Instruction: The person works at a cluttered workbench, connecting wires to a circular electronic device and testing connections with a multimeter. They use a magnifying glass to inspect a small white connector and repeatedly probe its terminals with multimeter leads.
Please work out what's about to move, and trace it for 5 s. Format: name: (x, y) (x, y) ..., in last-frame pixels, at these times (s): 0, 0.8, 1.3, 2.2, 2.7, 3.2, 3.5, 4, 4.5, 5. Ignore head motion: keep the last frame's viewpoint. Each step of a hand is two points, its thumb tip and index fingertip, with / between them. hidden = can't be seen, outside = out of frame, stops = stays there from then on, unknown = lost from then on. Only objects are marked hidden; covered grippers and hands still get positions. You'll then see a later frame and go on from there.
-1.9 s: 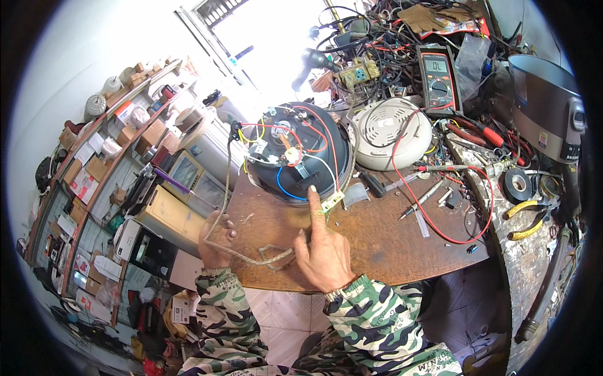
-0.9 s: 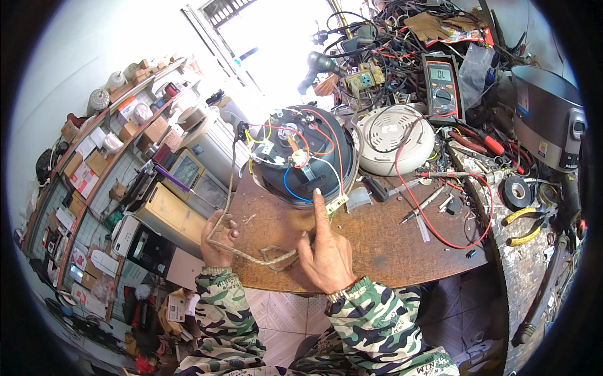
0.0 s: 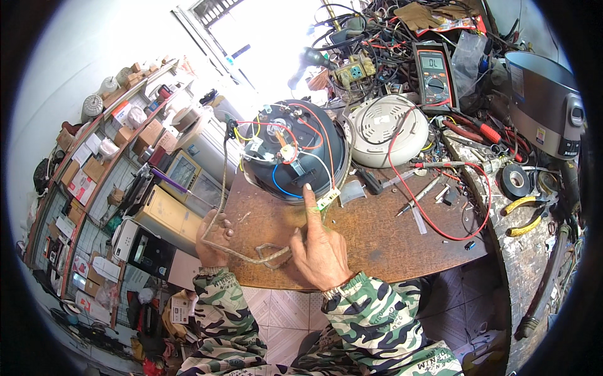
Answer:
braided power cord with plug: (245, 258) (245, 258) (245, 258) (245, 258) (245, 258) (245, 258) (245, 258) (245, 258) (282, 293) (255, 294)
left hand: (200, 222)/(213, 210) (201, 222)/(213, 210) (203, 223)/(215, 210) (201, 224)/(213, 210) (204, 222)/(213, 210) (202, 223)/(214, 210) (202, 224)/(215, 211) (205, 230)/(215, 215) (208, 236)/(220, 222) (210, 238)/(221, 225)
right hand: (297, 235)/(315, 186) (300, 231)/(314, 191) (305, 225)/(313, 188) (304, 231)/(311, 189) (283, 260)/(287, 240) (284, 264)/(285, 250) (286, 260)/(290, 247) (361, 172)/(365, 164) (358, 88)/(373, 86) (350, 87)/(366, 84)

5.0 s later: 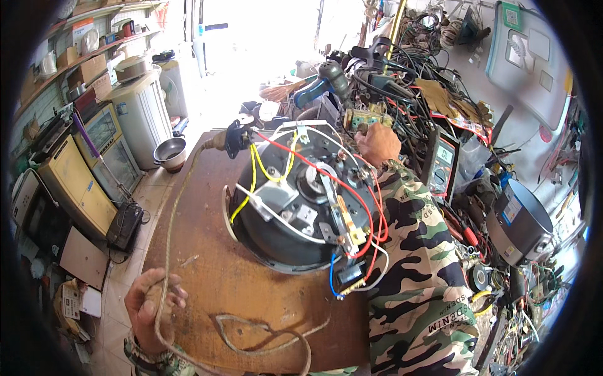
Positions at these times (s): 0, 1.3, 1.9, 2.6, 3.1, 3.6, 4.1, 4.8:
braided power cord with plug: (217, 370) (239, 345) (233, 342) (252, 331) (289, 332) (295, 352) (301, 345) (263, 369)
left hand: (148, 296)/(160, 270) (144, 255)/(165, 239) (143, 251)/(164, 242) (190, 144)/(196, 123) (238, 158)/(246, 128) (246, 150)/(246, 119) (225, 149)/(225, 122) outside/(352, 361)
right hand: (356, 137)/(371, 141) (401, 217)/(402, 218) (395, 219)/(396, 219) (399, 222)/(400, 223) (409, 221)/(409, 220) (352, 143)/(361, 110) (341, 130)/(356, 95) (392, 237)/(395, 237)

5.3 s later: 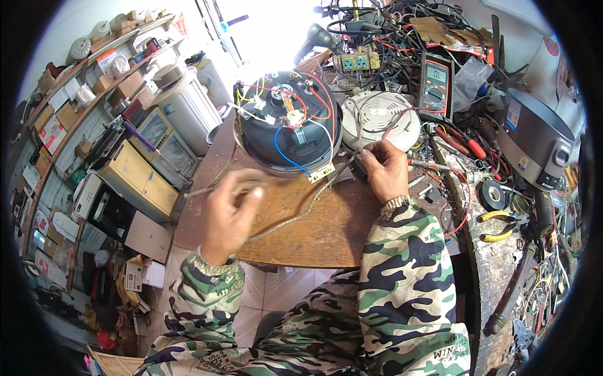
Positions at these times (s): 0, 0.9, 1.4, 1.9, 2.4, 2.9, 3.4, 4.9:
braided power cord with plug: (256, 237) (235, 197) stops
left hand: (262, 190)/(259, 174) (306, 181)/(307, 175) (310, 183)/(310, 178) (309, 181)/(310, 178) (308, 181)/(314, 182) (313, 183)/(319, 179) (317, 180)/(326, 180) (313, 176)/(318, 175)
right hand: (364, 153)/(366, 154) (342, 175)/(346, 178) (341, 177)/(342, 178) (341, 176)/(341, 177) (341, 176)/(340, 177) (342, 182)/(358, 182) (327, 197)/(344, 181) (350, 176)/(341, 185)

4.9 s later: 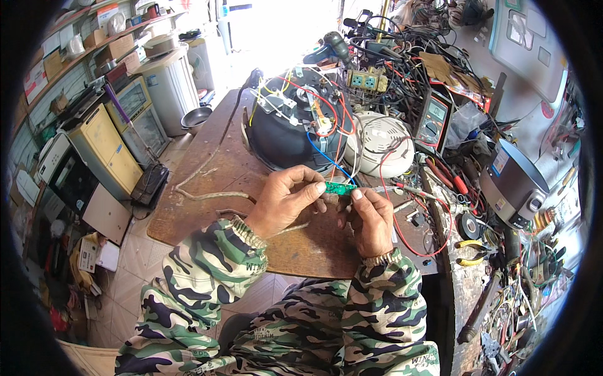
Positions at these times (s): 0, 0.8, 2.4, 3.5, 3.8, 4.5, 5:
right hand: (357, 192)/(344, 199) (351, 190)/(337, 200) (347, 195)/(339, 197) (339, 205)/(343, 195) (348, 201)/(350, 187) (347, 198)/(343, 184) (347, 198)/(343, 184)

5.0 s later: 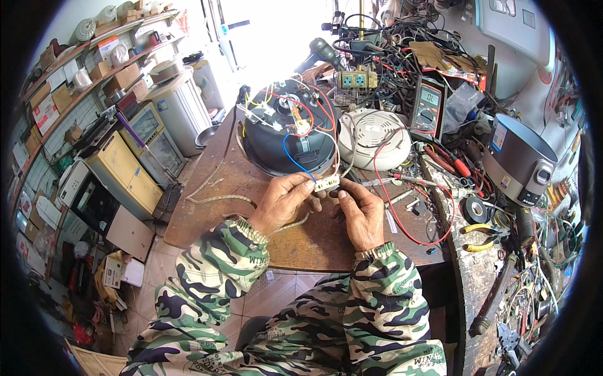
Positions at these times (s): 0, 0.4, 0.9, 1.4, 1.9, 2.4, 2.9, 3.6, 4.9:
small white and green circuit board: (327, 183) (327, 182) (325, 182) (318, 181) (322, 179) (342, 178) (338, 181) (339, 181) (333, 180)
gold-rimmed magnifying glass: (502, 219) (502, 219) (502, 219) (502, 219) (502, 219) (502, 219) (503, 221) (467, 184) (344, 197)
left hand: (313, 182)/(326, 179) (312, 182)/(325, 180) (309, 182)/(320, 183) (302, 180)/(311, 177) (305, 178)/(316, 177) (325, 178)/(337, 177) (319, 181)/(332, 177) (320, 179)/(335, 177) (318, 177)/(333, 182)
right hand: (341, 193)/(338, 181) (341, 194)/(336, 181) (337, 194)/(335, 182) (333, 192)/(336, 179) (461, 198)/(463, 197) (510, 233)/(511, 229) (514, 240)/(514, 236) (489, 208)/(494, 195) (348, 234)/(366, 210)

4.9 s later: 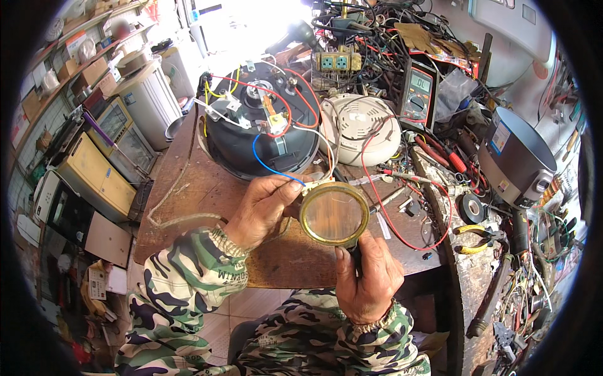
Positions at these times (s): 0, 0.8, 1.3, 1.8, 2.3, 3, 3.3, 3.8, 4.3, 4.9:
right hand: (337, 250)/(359, 223) (336, 249)/(359, 223) (337, 249)/(358, 225) (335, 251)/(357, 226) (333, 253)/(357, 227) (333, 254)/(358, 226) (334, 252)/(358, 226) (335, 253)/(357, 226) (334, 253)/(357, 225) (341, 255)/(353, 240)

